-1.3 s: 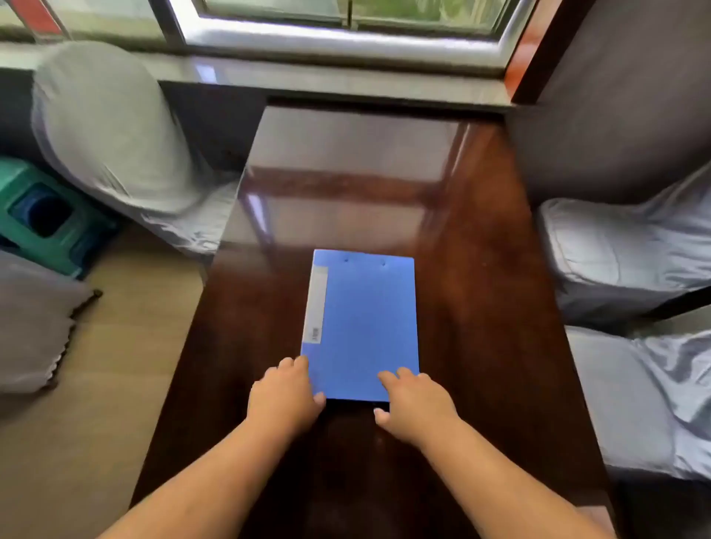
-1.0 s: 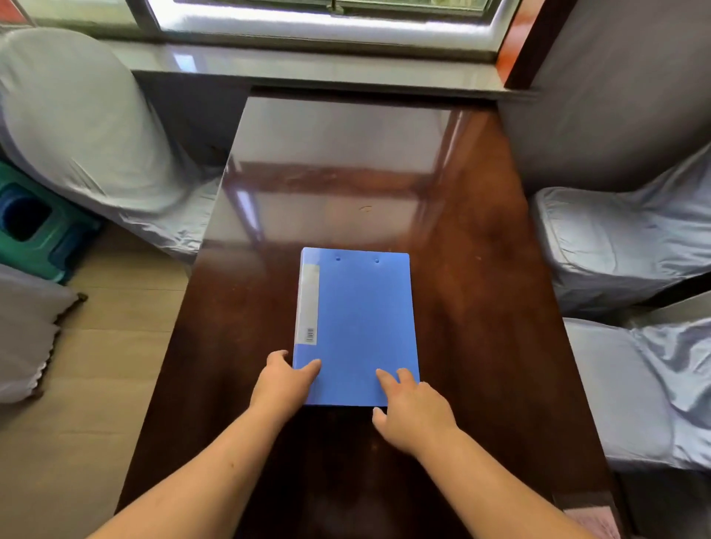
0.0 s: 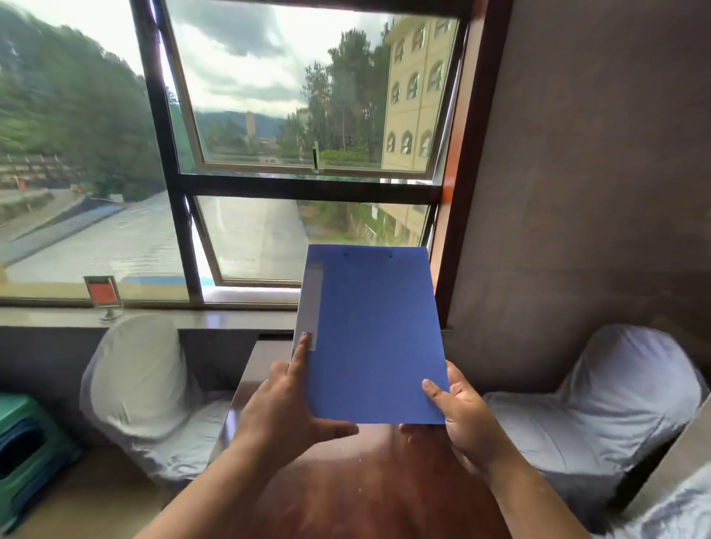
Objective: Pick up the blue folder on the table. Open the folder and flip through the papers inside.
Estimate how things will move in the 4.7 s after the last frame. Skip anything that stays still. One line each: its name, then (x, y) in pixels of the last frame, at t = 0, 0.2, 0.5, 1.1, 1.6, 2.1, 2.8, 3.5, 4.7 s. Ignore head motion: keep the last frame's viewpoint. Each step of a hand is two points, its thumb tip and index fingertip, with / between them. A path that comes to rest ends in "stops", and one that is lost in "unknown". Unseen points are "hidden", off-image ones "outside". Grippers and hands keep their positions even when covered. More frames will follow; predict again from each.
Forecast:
blue folder: (371, 333) (378, 330) (380, 320) (334, 302) (299, 304) (309, 302) (342, 304) (325, 301) (346, 297)
clipped paper menu sheets: hidden hidden (412, 352) (414, 309) (387, 312) (392, 311) (367, 302) (352, 301) (359, 292)
left hand: (359, 431)/(298, 326) (362, 427)/(302, 325) (322, 375)/(305, 347) (276, 364)/(278, 412) (393, 384)/(378, 361) (408, 389)/(392, 373) (305, 349)/(290, 347) (413, 384)/(383, 347) (271, 353)/(279, 379)
right hand: (424, 378)/(419, 357) (455, 358)/(424, 356) (439, 371)/(430, 356) (469, 365)/(456, 349) (444, 376)/(428, 357) (449, 373)/(431, 361) (483, 361)/(464, 347) (469, 359)/(446, 346) (487, 356)/(462, 345)

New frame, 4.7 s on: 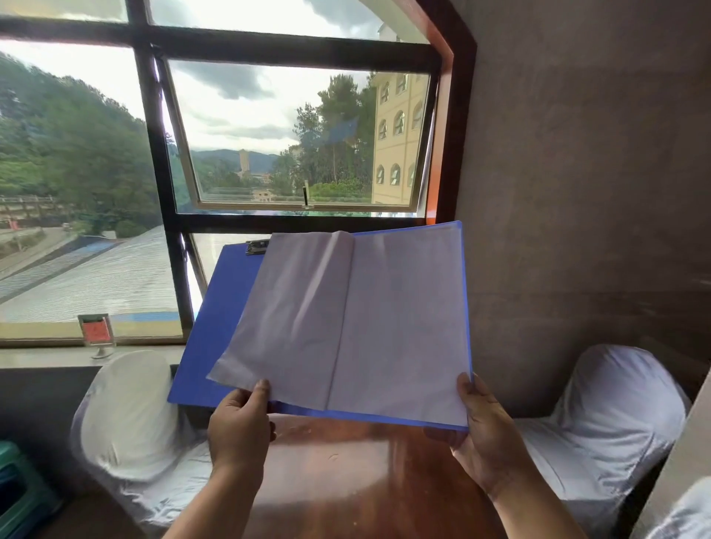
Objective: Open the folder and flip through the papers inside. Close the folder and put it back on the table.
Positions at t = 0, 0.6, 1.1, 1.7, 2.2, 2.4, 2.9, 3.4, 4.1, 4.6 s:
blue folder: (331, 328) (311, 321) (319, 323) (329, 316) (311, 318) (360, 316) (358, 311) (367, 327) outside outside
clipped paper menu sheets: (342, 322) (323, 319) (343, 314) (344, 311) (346, 318) (371, 318) hidden hidden hidden hidden
left hand: (261, 383)/(269, 408) (401, 407)/(378, 364) (287, 343)/(304, 356) (263, 371)/(272, 411) (251, 360)/(252, 352) (322, 362)/(311, 343) (311, 356)/(297, 355) (318, 375)/(314, 377) outside outside
right hand: (459, 378)/(437, 368) (442, 376)/(419, 365) (459, 377)/(434, 367) (466, 368)/(439, 356) (462, 370)/(438, 360) (446, 367)/(423, 361) (422, 356)/(408, 351) (430, 380)/(420, 367) outside outside

